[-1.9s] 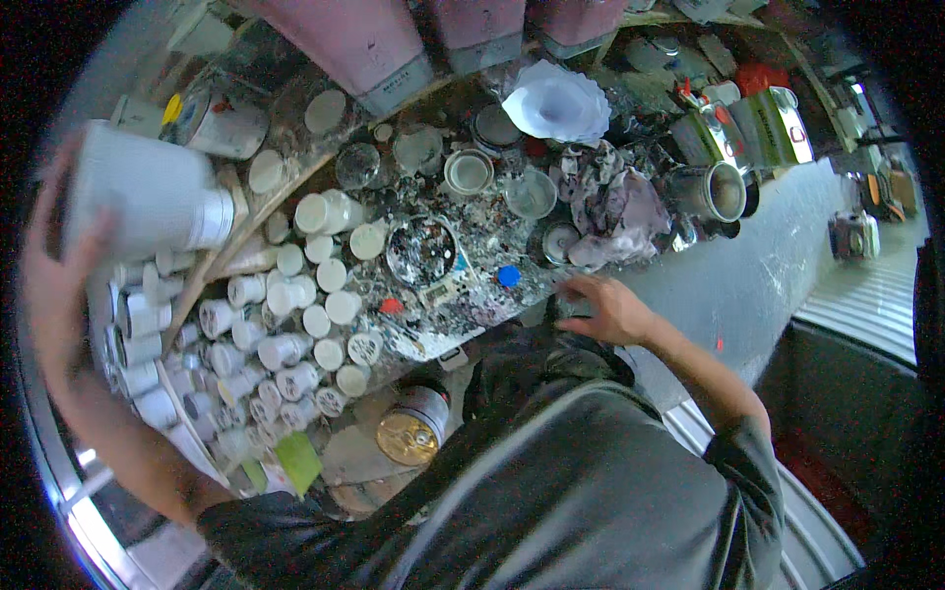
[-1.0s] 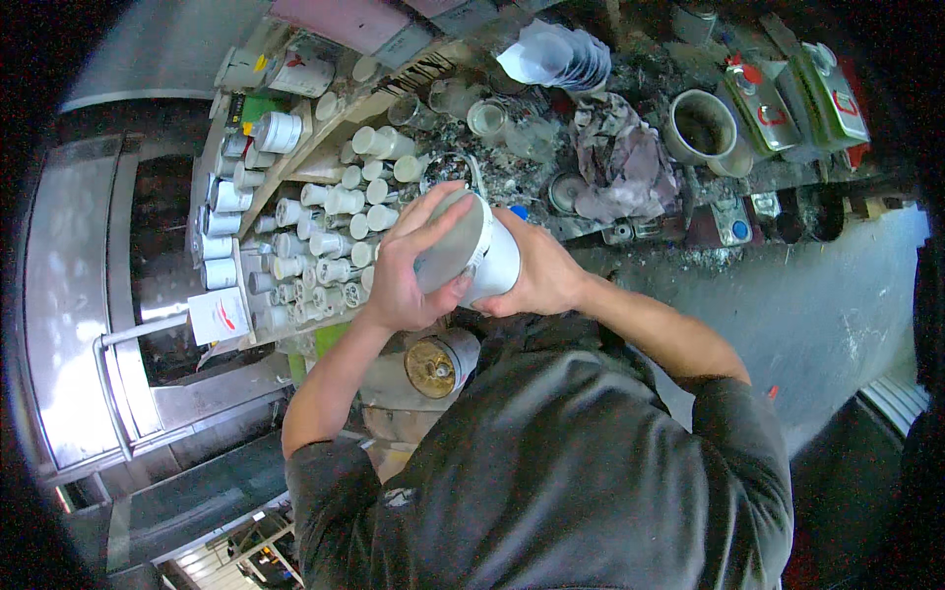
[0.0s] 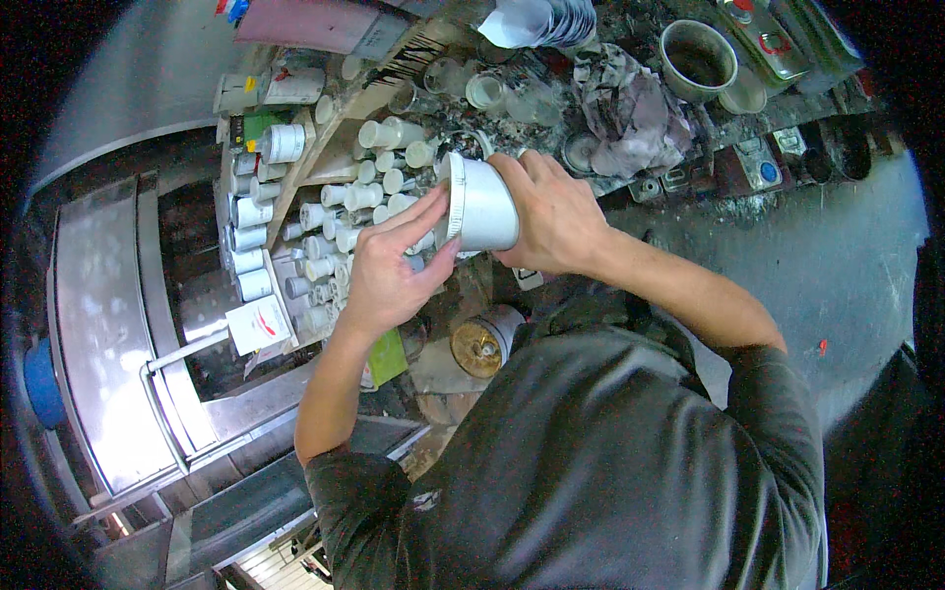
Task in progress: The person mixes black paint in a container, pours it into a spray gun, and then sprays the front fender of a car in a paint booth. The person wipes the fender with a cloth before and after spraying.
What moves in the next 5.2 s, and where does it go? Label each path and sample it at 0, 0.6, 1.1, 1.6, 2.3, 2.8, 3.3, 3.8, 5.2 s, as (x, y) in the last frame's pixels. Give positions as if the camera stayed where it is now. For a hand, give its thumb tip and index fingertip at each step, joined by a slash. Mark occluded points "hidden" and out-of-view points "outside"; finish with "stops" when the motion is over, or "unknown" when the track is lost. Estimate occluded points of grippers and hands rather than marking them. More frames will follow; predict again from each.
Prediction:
white plastic paint tub: (484, 204) (489, 180) (497, 189) (485, 203) (502, 147) (494, 139) stops
white tub lid: (449, 202) (454, 177) (472, 187) (448, 190) (462, 232) (446, 227) stops
metal stirring spatula: hidden hidden hidden hidden hidden hidden hidden outside (713, 230)
crumpled cloth rag: (644, 143) (644, 143) (644, 143) (644, 143) (644, 143) (644, 143) (644, 143) (657, 148) (688, 150)
left hand: (452, 247)/(446, 194) (464, 219)/(452, 170) (499, 238)/(484, 188) (449, 232)/(447, 180) (449, 246)/(453, 234) (481, 243)/(466, 226) (623, 173)/(600, 147) (654, 131)/(621, 115) (678, 134)/(667, 141)
right hand: (509, 249)/(497, 159) (507, 225)/(505, 141) (503, 237)/(517, 160) (501, 238)/(507, 172) (523, 176)/(553, 133) (560, 185)/(562, 156) (663, 19)/(684, 15) outside (735, 274)/(733, 295)

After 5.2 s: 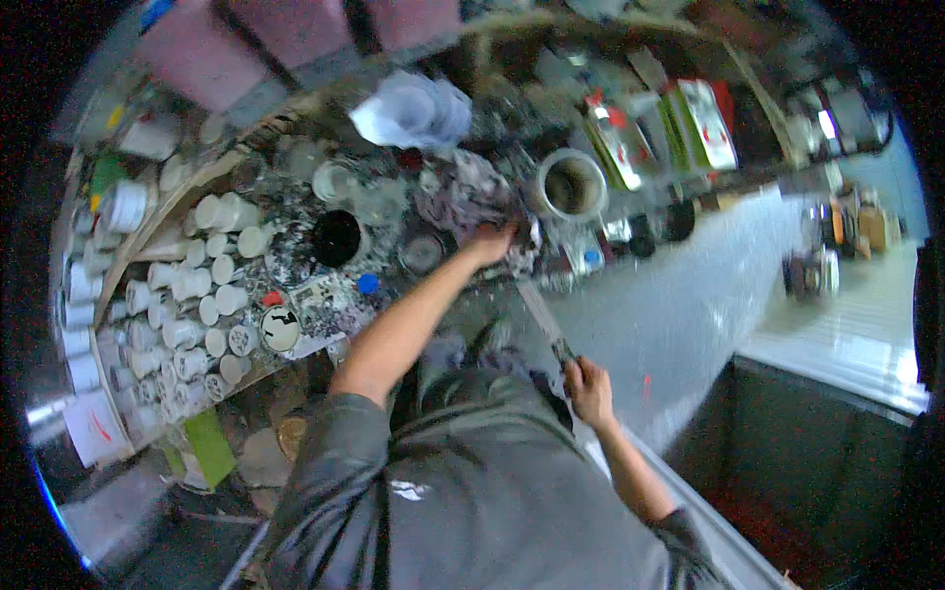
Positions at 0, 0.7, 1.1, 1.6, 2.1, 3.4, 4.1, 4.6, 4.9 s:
metal stirring spatula: (546, 324) (524, 330) (511, 346) (498, 339) (498, 341) (493, 331) (523, 311) (519, 304) (514, 275)
crumpled cloth rag: (520, 248) (506, 262) stops
paper cone paint strainer: hidden hidden hidden hidden hidden hidden (333, 100) (316, 141) (346, 176)
left hand: (513, 233)/(498, 236) (359, 103)/(360, 99) (350, 99)/(352, 93) (342, 98)/(344, 91) (346, 102)/(345, 93) (354, 104)/(346, 92) (330, 105)/(316, 96) (314, 153)/(303, 157) (356, 215)/(345, 213)
right hand: (569, 360)/(567, 376) (531, 375)/(532, 395) (508, 390)/(507, 407) (496, 383)/(497, 401) (496, 386)/(496, 402) (497, 376)/(503, 390) (546, 351)/(556, 364) (553, 342)/(563, 354) (546, 321)/(536, 307)

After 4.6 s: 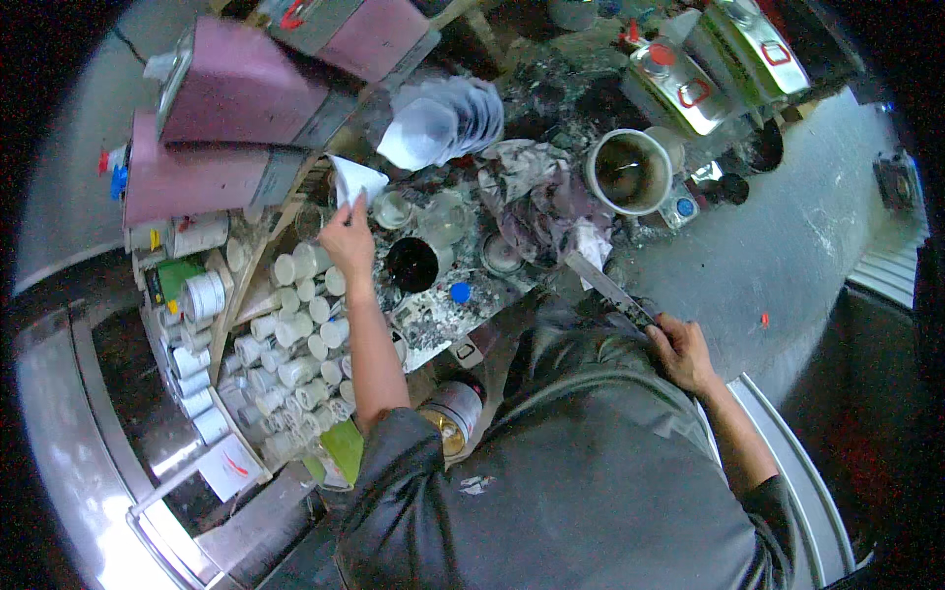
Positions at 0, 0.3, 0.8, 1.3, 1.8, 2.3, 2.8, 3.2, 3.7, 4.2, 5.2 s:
white plastic paint tub: (413, 264) (413, 264) (413, 264) (413, 264) (413, 264) (419, 278) (444, 316) (458, 325) (482, 346) (492, 361) (329, 358)
metal stirring spatula: (610, 291) (595, 271) (619, 296) (643, 322) (623, 305) (527, 318) (480, 329) (481, 338) (544, 326) (600, 315) (345, 290)
paper cone paint strainer: (356, 181) (387, 227) (596, 310) (645, 166) (635, 175) stops
pink metal thinner can: (251, 88) (251, 88) (251, 88) (251, 88) hidden hidden hidden hidden hidden hidden (270, 50)
left hand: (359, 194)/(352, 198) (414, 256)/(402, 257) (552, 333)/(568, 315) (617, 245)/(645, 218) (476, 282)/(419, 290) (467, 271)/(412, 278) (501, 330)/(439, 289) (502, 337)/(441, 284) (530, 327)/(447, 306) (543, 332)/(454, 320) (399, 349)/(338, 326)
right hand: (649, 328)/(662, 338) (635, 317)/(623, 302) (627, 306)/(630, 324) (639, 358)/(657, 367) (650, 336)/(650, 298) (568, 341)/(550, 321) (505, 347)/(482, 326) (515, 354)/(488, 334) (567, 338)/(541, 324) (653, 305)/(636, 280) (275, 76)/outside

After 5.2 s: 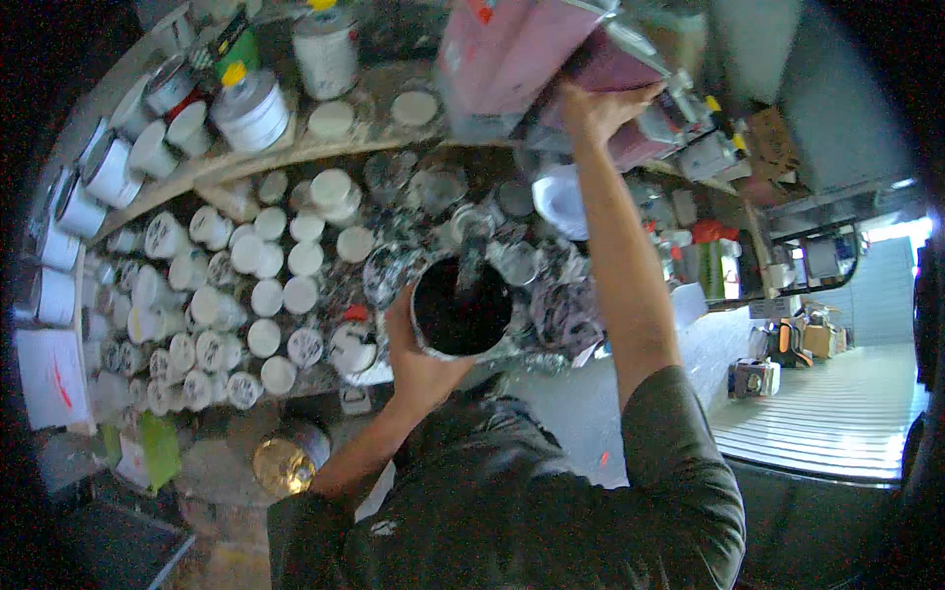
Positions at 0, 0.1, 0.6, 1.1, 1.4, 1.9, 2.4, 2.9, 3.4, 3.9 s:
white plastic paint tub: (461, 307) (451, 304) (433, 287) (494, 298) (488, 296) (473, 287) (455, 268) (431, 283) (484, 304) (618, 323)
metal stirring spatula: (471, 258) (462, 255) (453, 243) (519, 262) (509, 261) (494, 255) (476, 228) (443, 241) (502, 257) (635, 307)
pink metal thinner can: (605, 81) (606, 84) (651, 271) (616, 361) (613, 353) (606, 336) (607, 309) (621, 108) (655, 134) (655, 134)
left hand: (479, 342)/(422, 285) (472, 339)/(411, 280) (451, 327)/(398, 266) (494, 338)/(461, 266) (490, 337)/(452, 265) (481, 329)/(440, 259) (470, 312)/(418, 248) (458, 320)/(397, 262) (491, 343)/(444, 277) (584, 355)/(567, 285)
right hand: (560, 78)/(663, 83) (566, 80)/(672, 86) (647, 328)/(752, 253) (647, 434)/(664, 336) (651, 423)/(648, 329) (650, 394)/(637, 308) (623, 379)/(693, 274) (608, 115)/(713, 122) (519, 252)/(518, 217) (639, 316)/(636, 299)

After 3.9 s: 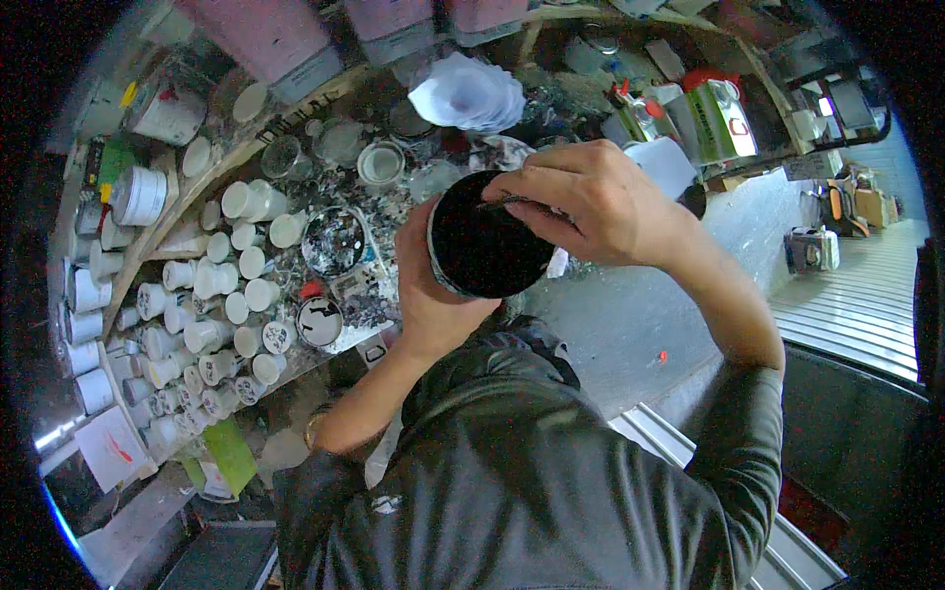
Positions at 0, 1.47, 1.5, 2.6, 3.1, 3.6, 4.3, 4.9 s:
white plastic paint tub: (490, 235) (691, 181) (688, 180) (673, 156) (674, 153) (687, 152) (682, 154) (650, 122)
metal stirring spatula: (505, 205) (696, 153) (691, 157) (701, 188) (714, 183) (689, 153) (653, 139) (710, 151)
left hand: (504, 277)/(439, 201) (603, 218)/(595, 118) (599, 216)/(594, 117) (572, 170)/(620, 93) (570, 160)/(628, 91) (578, 157)/(651, 117) (569, 164)/(644, 127) (593, 161)/(560, 89)
right hand: (523, 216)/(500, 195) (700, 162)/(683, 138) (700, 163)/(681, 142) (727, 188)/(717, 172) (737, 187)/(731, 169) (731, 156)/(718, 143) (705, 143)/(694, 135) (753, 178)/(740, 164)

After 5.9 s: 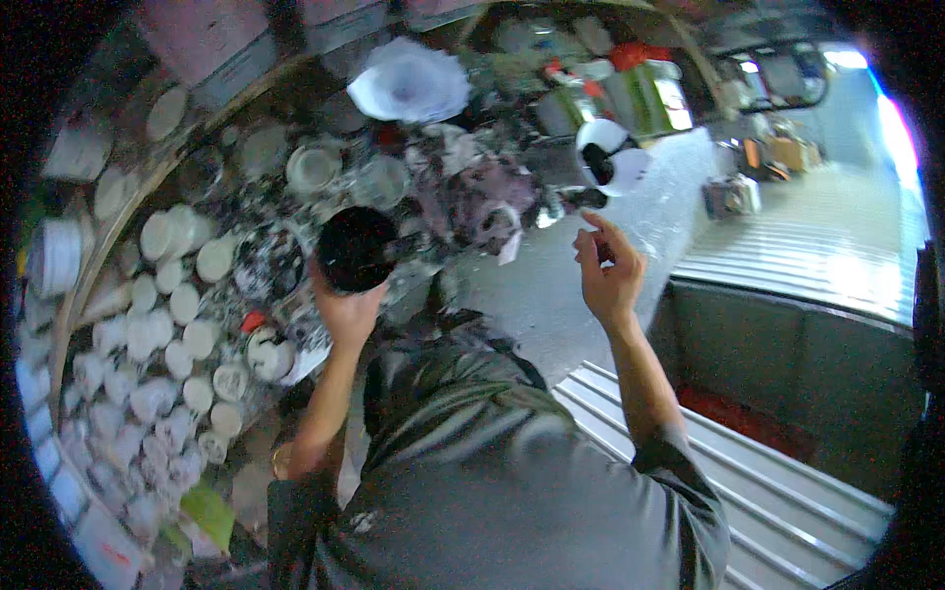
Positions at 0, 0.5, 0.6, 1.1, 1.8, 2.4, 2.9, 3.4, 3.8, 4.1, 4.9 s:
white plastic paint tub: (356, 251) (440, 230) (462, 221) (511, 189) (338, 246) (338, 244) (338, 244) (338, 244) (338, 244) (338, 244) hidden
metal stirring spatula: (409, 243) (463, 229) (494, 217) (533, 198) hidden hidden hidden hidden hidden hidden hidden
paper cone paint strainer: (610, 158) (635, 157) (631, 159) (625, 156) (341, 237) (337, 239) (337, 239) (337, 239) (337, 239) (337, 239) hidden
spray gun with gray cup: (558, 159) (558, 159) (558, 159) (558, 159) (558, 159) (558, 159) (558, 159) (530, 151) (532, 148) (543, 143) (661, 244)
gray spray gun cup lid: hidden hidden hidden hidden (406, 234) (413, 295) (544, 154) (538, 117) (524, 106) (534, 93) (666, 217)
left hand: (390, 274)/(337, 240) (440, 261)/(408, 212) (452, 251)/(422, 201) (495, 222)/(481, 161) (364, 258)/(325, 232) (381, 318)/(372, 301) (554, 183)/(560, 121) (559, 147)/(571, 104) (573, 117)/(546, 74) (567, 115)/(569, 80) (673, 243)/(686, 203)
right hand: (579, 238)/(590, 206) (618, 196)/(624, 194) (614, 197)/(620, 196) (610, 203)/(615, 204) (419, 261)/(414, 211) (433, 324)/(417, 255) (523, 225)/(547, 195) (481, 201)/(487, 183) (487, 203)/(501, 188) (498, 192)/(504, 188) (626, 267)/(628, 246)

